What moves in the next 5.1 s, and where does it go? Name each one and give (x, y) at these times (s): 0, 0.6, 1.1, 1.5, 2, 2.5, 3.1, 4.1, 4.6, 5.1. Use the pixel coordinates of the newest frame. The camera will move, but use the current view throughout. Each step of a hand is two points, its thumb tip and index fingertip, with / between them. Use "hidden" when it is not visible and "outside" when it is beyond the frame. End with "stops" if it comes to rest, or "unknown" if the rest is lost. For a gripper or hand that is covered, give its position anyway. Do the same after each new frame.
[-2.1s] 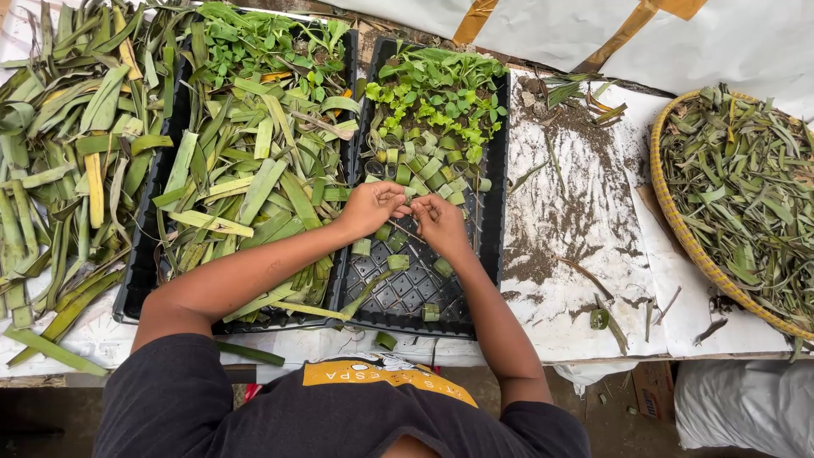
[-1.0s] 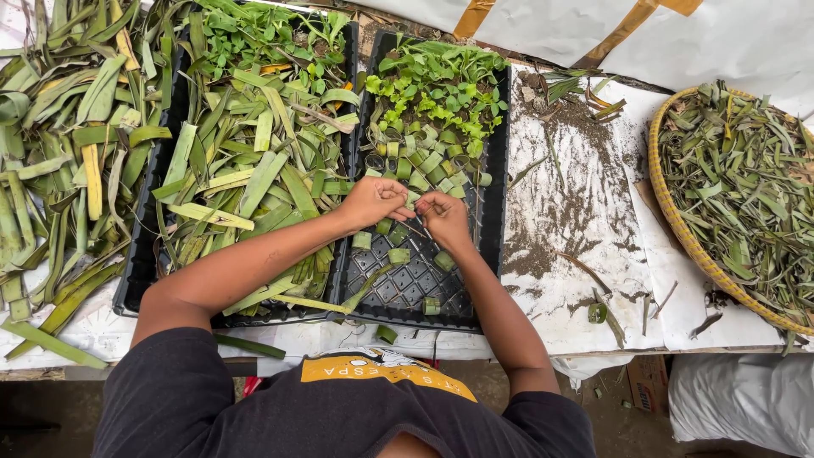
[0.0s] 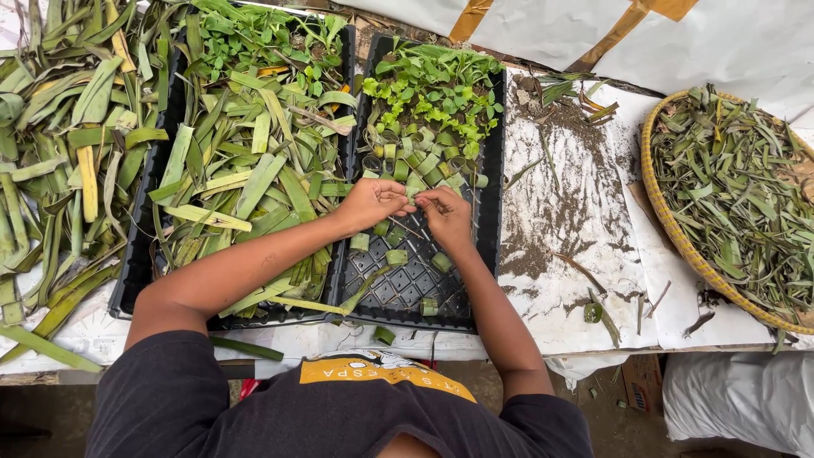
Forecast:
small rolled green leaf ring: (412, 196) (409, 194) (409, 194) (412, 190) (411, 197) (394, 196) (394, 215) (364, 215) hidden hidden
green leaf strip: hidden hidden hidden hidden hidden hidden hidden hidden (272, 188) (271, 154)
left hand: (408, 201)/(409, 193) (406, 199)/(406, 197) (405, 196)/(405, 194) (403, 189)/(409, 183) (407, 192)/(407, 187) (392, 206)/(391, 203) (387, 227)/(390, 212) (332, 222)/(325, 206) (268, 221)/(278, 182) (263, 168)/(266, 174)
right hand: (418, 195)/(416, 196) (413, 203)/(414, 197) (418, 199)/(416, 202) (423, 194)/(417, 193) (413, 199)/(414, 197) (446, 218)/(441, 222) (423, 257)/(425, 241) (386, 261)/(393, 259) (401, 238)/(391, 228) (419, 224)/(409, 217)

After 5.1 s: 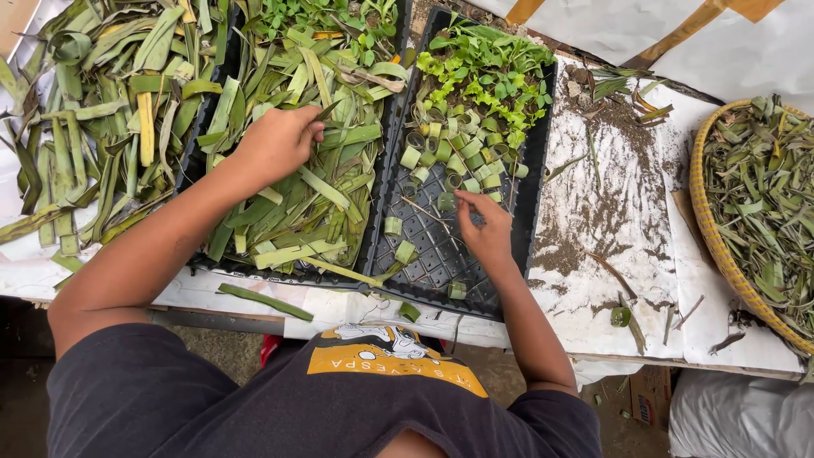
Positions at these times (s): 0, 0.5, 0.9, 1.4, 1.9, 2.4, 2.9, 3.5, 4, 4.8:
green leaf strip: (326, 113) (323, 98) (375, 116) (443, 197) (430, 187) (433, 173) (453, 193) (467, 209) (454, 223) (452, 219)
left hand: (317, 127)/(318, 133) (325, 115)/(344, 101) (362, 126)/(372, 134) (414, 221)/(424, 228) (401, 183)/(409, 180) (427, 152)/(434, 160) (467, 178)/(478, 174) (471, 215)/(471, 230) (455, 235)/(459, 248) (449, 212)/(457, 224)
right hand: (461, 202)/(453, 194) (458, 205)/(450, 201) (456, 212)/(446, 208) (465, 180)/(449, 157) (456, 208)/(455, 186) (443, 210)/(441, 202) (438, 213)/(446, 209) (493, 194)/(483, 176) (486, 210)/(461, 195) (472, 219)/(447, 215)

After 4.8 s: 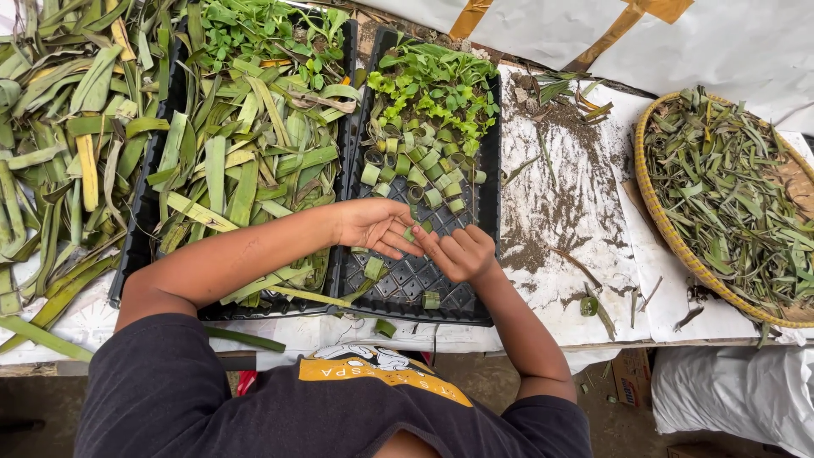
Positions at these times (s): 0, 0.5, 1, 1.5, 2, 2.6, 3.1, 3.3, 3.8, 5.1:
green leaf strip: (417, 232) (417, 214) (426, 200) (432, 223) (430, 243) (415, 278) (430, 253) (435, 254) (433, 261) (438, 253)
left hand: (414, 225)/(423, 236) (422, 199)/(436, 206) (429, 203)/(444, 211) (435, 208)/(451, 219) (437, 238)/(443, 251) (416, 282)/(421, 300) (435, 255)/(445, 269) (434, 252)/(452, 256) (424, 263)/(445, 268) (436, 254)/(444, 246)
right hand: (435, 230)/(410, 229) (442, 232)/(442, 212) (421, 226)/(422, 226) (441, 229)/(455, 227) (431, 243)/(435, 241) (406, 294)/(419, 284) (435, 257)/(427, 261) (443, 252)/(431, 254) (433, 257)/(429, 250) (451, 250)/(445, 244)

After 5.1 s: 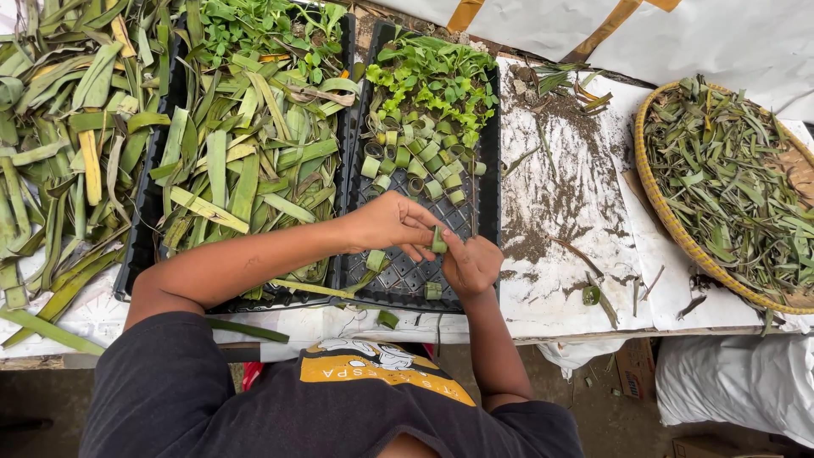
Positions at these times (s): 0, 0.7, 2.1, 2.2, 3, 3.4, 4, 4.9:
green leaf strip: (439, 240) (438, 213) (423, 203) (424, 205) (423, 192) (424, 195) (424, 200) (427, 203)
left hand: (437, 240)/(445, 233) (426, 211)/(436, 201) (423, 204)/(420, 205) (424, 205)/(421, 206) (420, 202)/(421, 191) (419, 205)/(421, 192) (419, 208)/(424, 199) (421, 210)/(427, 203)
right hand: (451, 237)/(445, 232) (437, 223)/(434, 225) (458, 213)/(454, 190) (460, 211)/(463, 187) (436, 205)/(431, 198) (431, 209)/(444, 200) (430, 212)/(442, 207) (429, 213)/(443, 213)

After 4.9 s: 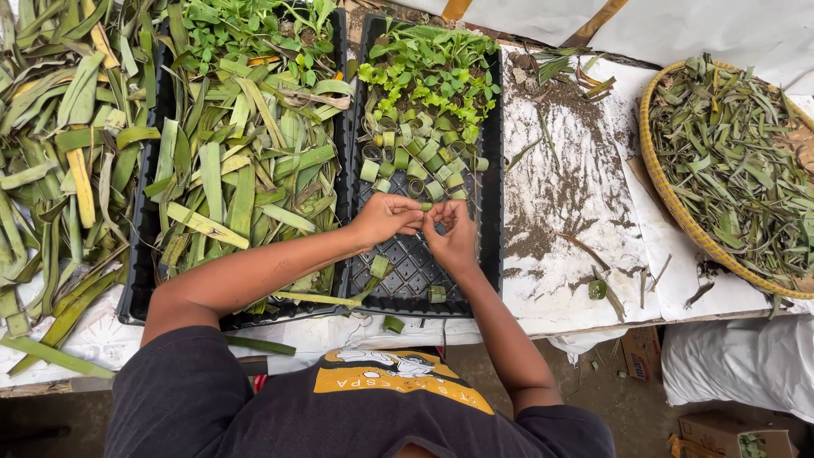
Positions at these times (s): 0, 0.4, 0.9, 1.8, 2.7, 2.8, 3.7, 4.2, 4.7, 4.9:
green leaf strip: (426, 207) (425, 199) (427, 202) (429, 201) (431, 206) (431, 205) (432, 202) (410, 177) (412, 181) (413, 185)
left hand: (420, 214)/(426, 207) (422, 207)/(423, 201) (422, 208)/(425, 201) (421, 206)/(424, 200) (422, 210)/(419, 193) (422, 209)/(420, 194) (423, 213)/(421, 191) (406, 183)/(407, 174) (408, 187)/(410, 180) (409, 191)/(411, 183)
right hand: (429, 218)/(443, 217) (436, 211)/(454, 209) (435, 215)/(463, 203) (435, 212)/(457, 202) (435, 214)/(460, 205) (434, 215)/(461, 206) (434, 212)/(461, 203) (452, 215)/(442, 208) (431, 244)/(436, 242) (437, 225)/(434, 223)

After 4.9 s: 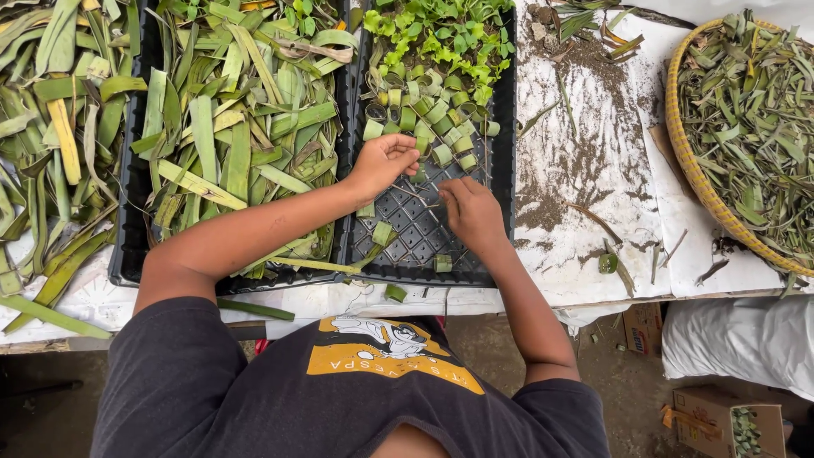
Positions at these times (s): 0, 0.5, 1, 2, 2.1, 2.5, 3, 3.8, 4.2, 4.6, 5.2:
green leaf strip: (420, 148) (426, 151) (434, 159) (435, 161) (435, 160) (434, 166) stops
left hand: (416, 154)/(417, 146) (421, 160)/(421, 151) (427, 170)/(431, 158) (430, 172)/(433, 162) (428, 170)/(431, 161) (427, 171)/(431, 164) (429, 176)/(435, 169) (434, 182)/(435, 171) (434, 179)/(434, 168) (432, 179)/(433, 177) (432, 176)/(438, 169)
right hand: (444, 192)/(441, 190) (423, 202)/(414, 189) (440, 179)/(461, 157) (440, 175)/(466, 157) (442, 172)/(465, 157) (440, 175)/(468, 155) (440, 179)/(472, 161) (444, 176)/(472, 163) (443, 178)/(471, 160) (443, 181)/(469, 160) (452, 170)/(452, 170)

